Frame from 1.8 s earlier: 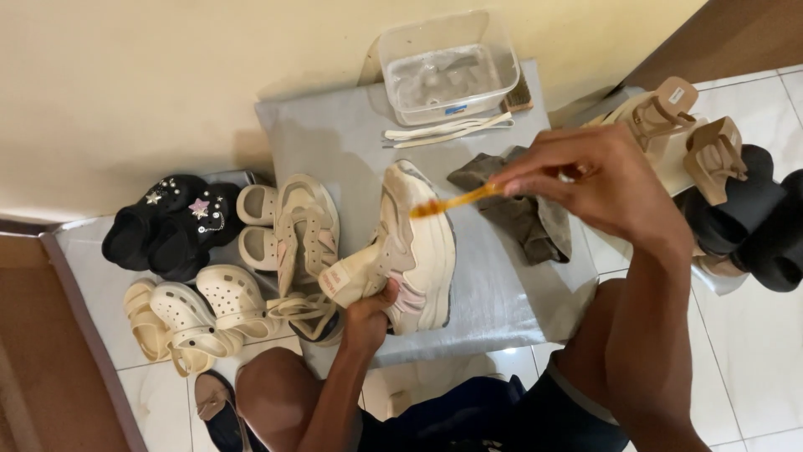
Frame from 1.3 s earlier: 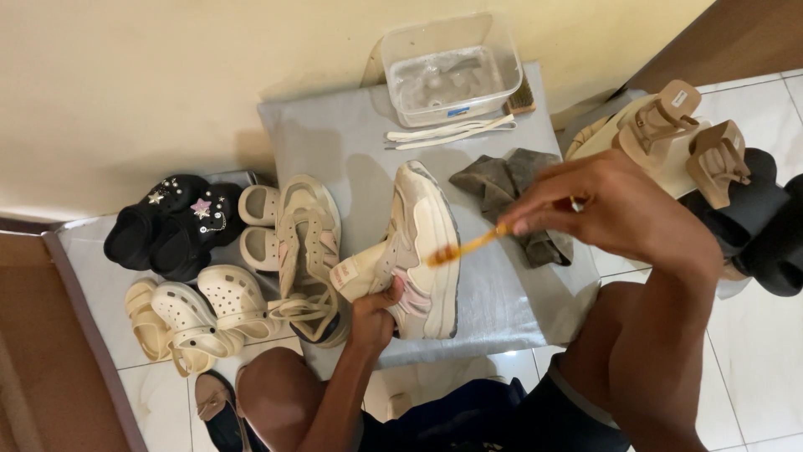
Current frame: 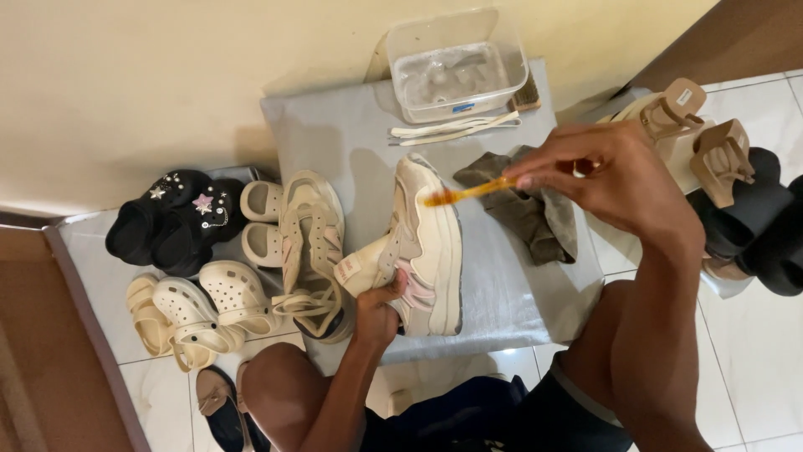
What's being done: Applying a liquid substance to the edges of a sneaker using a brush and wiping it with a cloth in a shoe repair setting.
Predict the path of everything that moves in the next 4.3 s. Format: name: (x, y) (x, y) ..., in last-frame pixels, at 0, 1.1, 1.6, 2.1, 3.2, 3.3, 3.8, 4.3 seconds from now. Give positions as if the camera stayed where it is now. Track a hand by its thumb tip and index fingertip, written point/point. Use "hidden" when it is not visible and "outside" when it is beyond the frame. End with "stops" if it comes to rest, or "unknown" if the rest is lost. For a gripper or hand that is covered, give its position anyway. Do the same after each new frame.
orange toothbrush: (489, 187) (487, 184) (476, 197) (464, 207) (501, 78) (488, 84) (510, 93) (519, 99)
left hand: (402, 273)/(401, 246) (403, 270)/(401, 245) (401, 272)/(392, 241) (402, 275)/(394, 246) (407, 277)/(405, 260) (407, 273)/(405, 254) (407, 278)/(407, 264) (409, 266)/(397, 239)
right hand: (514, 189)/(505, 173) (509, 183)/(500, 171) (499, 197)/(488, 188) (486, 206)/(475, 196) (528, 78)/(519, 85) (508, 74)/(487, 75) (539, 107)/(521, 86) (541, 114)/(524, 97)

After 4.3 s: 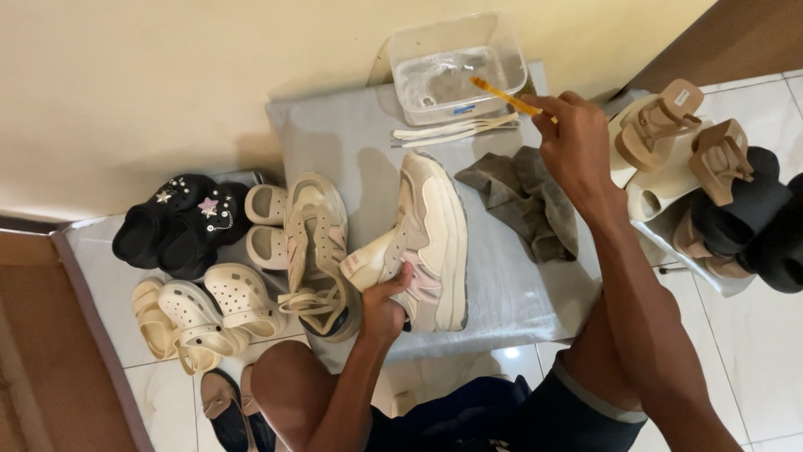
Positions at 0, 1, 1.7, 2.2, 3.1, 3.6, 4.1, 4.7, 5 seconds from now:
orange toothbrush: (517, 103) (517, 101) (490, 184) (484, 189) (474, 203) (479, 200) (489, 211) (484, 190) (482, 188)
left hand: (411, 268)/(399, 241) (402, 280)/(397, 258) (410, 271)/(408, 252) (408, 268)/(407, 253) (401, 267)/(406, 252) (405, 265)/(409, 251) (406, 268)/(408, 255) (406, 261)/(409, 249) (406, 260)/(409, 245)
right hand: (538, 118)/(522, 101) (530, 121)/(526, 96) (515, 194)/(499, 174) (505, 198)/(488, 177) (501, 214)/(481, 199) (505, 211)/(487, 198) (516, 221)/(493, 205) (504, 208)/(491, 192) (504, 201)/(487, 187)

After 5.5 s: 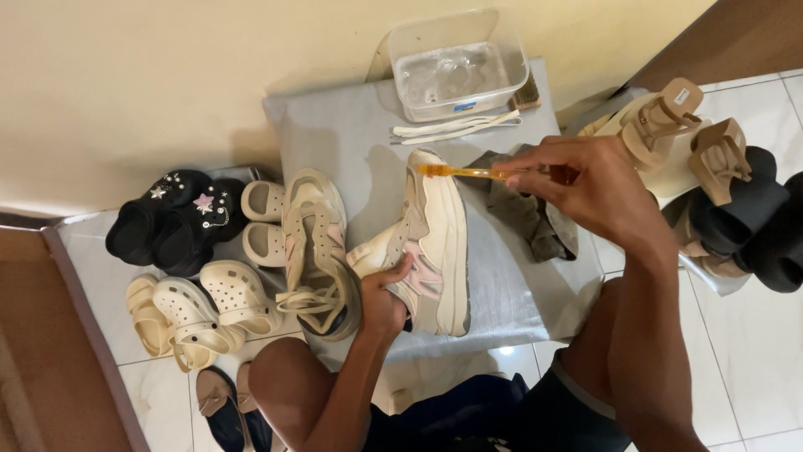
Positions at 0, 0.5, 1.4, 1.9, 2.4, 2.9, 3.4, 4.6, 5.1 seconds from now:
orange toothbrush: (486, 173) (492, 195) (495, 181) (492, 213) (486, 198) (510, 180) (521, 167) (485, 223) (496, 191)
left hand: (410, 259)/(414, 243) (407, 270)/(409, 257) (408, 265)/(410, 254) (409, 259)/(414, 242) (408, 269)/(413, 257) (410, 270)/(416, 261) (407, 278)/(413, 273) (408, 265)/(409, 247) (407, 261)/(410, 247)
right hand: (506, 185)/(491, 163) (519, 208)/(502, 192) (525, 190)/(511, 177) (520, 224)/(499, 204) (514, 213)/(496, 194) (535, 190)/(520, 179) (549, 178)/(534, 153) (517, 237)/(492, 215) (520, 207)/(504, 183)

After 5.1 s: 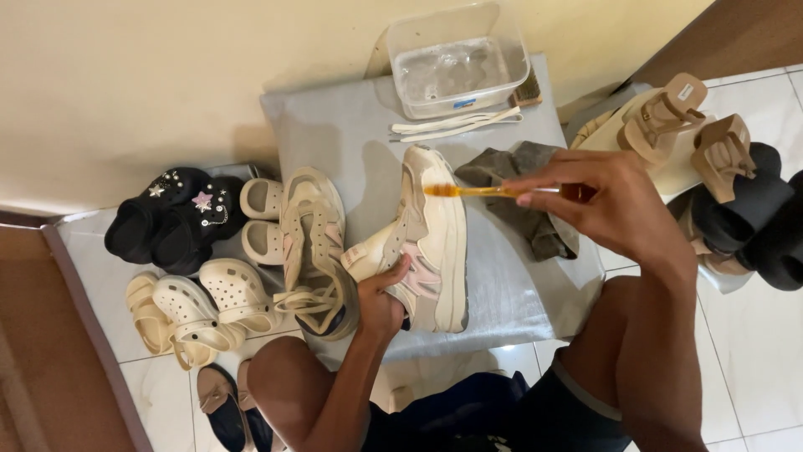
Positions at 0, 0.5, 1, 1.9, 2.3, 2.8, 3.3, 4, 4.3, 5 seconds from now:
orange toothbrush: (494, 191) (471, 231) (480, 241) (477, 230) (479, 248) (486, 249) (483, 224) (490, 229) (487, 214) (485, 230)
right hand: (519, 207)/(503, 183) (500, 243)/(479, 224) (512, 248)/(489, 237) (506, 231)/(481, 216) (514, 241)/(481, 239) (529, 239)/(489, 242) (514, 225)/(491, 208) (523, 231)/(499, 215) (518, 216)/(498, 198) (517, 234)/(493, 217)

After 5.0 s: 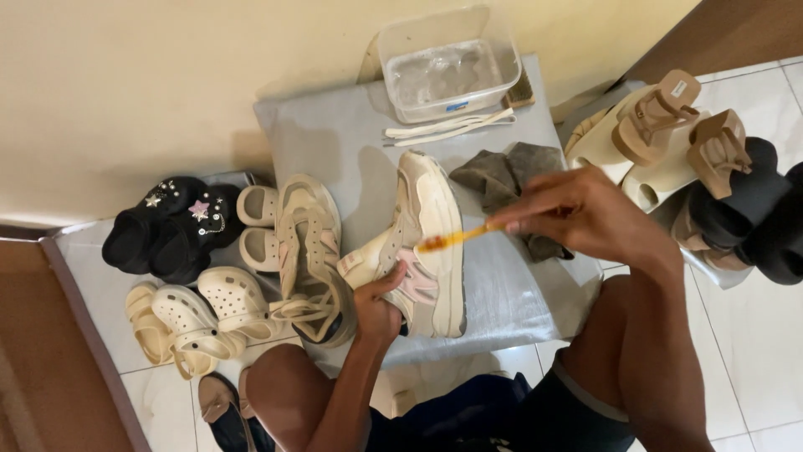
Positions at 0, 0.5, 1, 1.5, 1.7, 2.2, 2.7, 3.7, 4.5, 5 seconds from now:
orange toothbrush: (477, 232) (490, 195) (492, 192) (515, 193) (514, 213) (507, 235) (521, 219) (510, 188) (497, 199) (491, 222)
left hand: (402, 266)/(403, 244) (405, 278)/(411, 265) (406, 281)/(409, 270) (400, 292)/(404, 289) (407, 293)/(404, 286) (405, 293)/(403, 289) (404, 293)/(403, 288) (408, 291)/(404, 287) (400, 273)/(404, 261) (405, 282)/(404, 276)
right hand: (509, 236)/(485, 219) (520, 206)/(502, 182) (522, 202)/(506, 180) (549, 197)/(533, 177) (549, 216)/(530, 197) (546, 235)/(521, 221) (558, 224)/(537, 205) (541, 197)/(526, 176) (528, 213)/(513, 193) (523, 234)/(504, 212)

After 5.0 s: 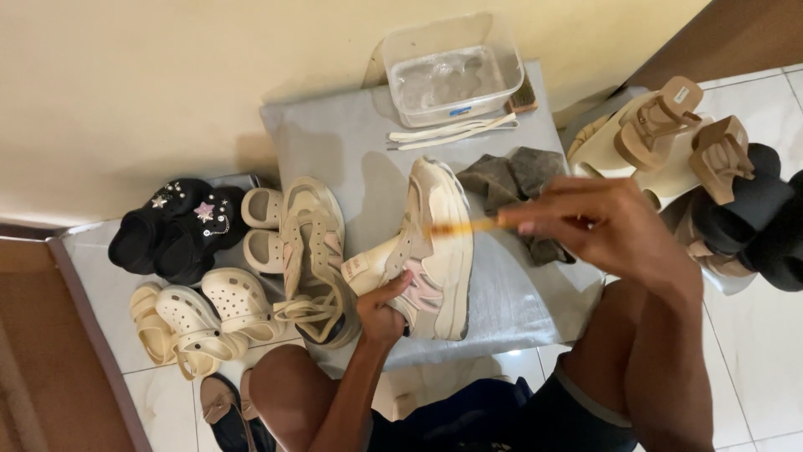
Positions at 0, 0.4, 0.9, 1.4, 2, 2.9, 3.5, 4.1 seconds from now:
orange toothbrush: (489, 225) (491, 215) (488, 202) (493, 201) (502, 194) (484, 247) (486, 226) (486, 227)
left hand: (406, 285)/(405, 278) (400, 276)/(404, 266) (397, 278)/(404, 272) (402, 282)/(408, 274) (406, 291)/(409, 283) (402, 274)/(409, 261) (402, 288)/(408, 280) (403, 275)/(410, 260)
right hand: (521, 236)/(502, 215) (523, 230)/(505, 211) (520, 218)/(503, 193) (522, 211)/(507, 188) (532, 209)/(519, 186) (519, 249)/(492, 230) (522, 238)/(500, 219) (518, 239)/(496, 215)

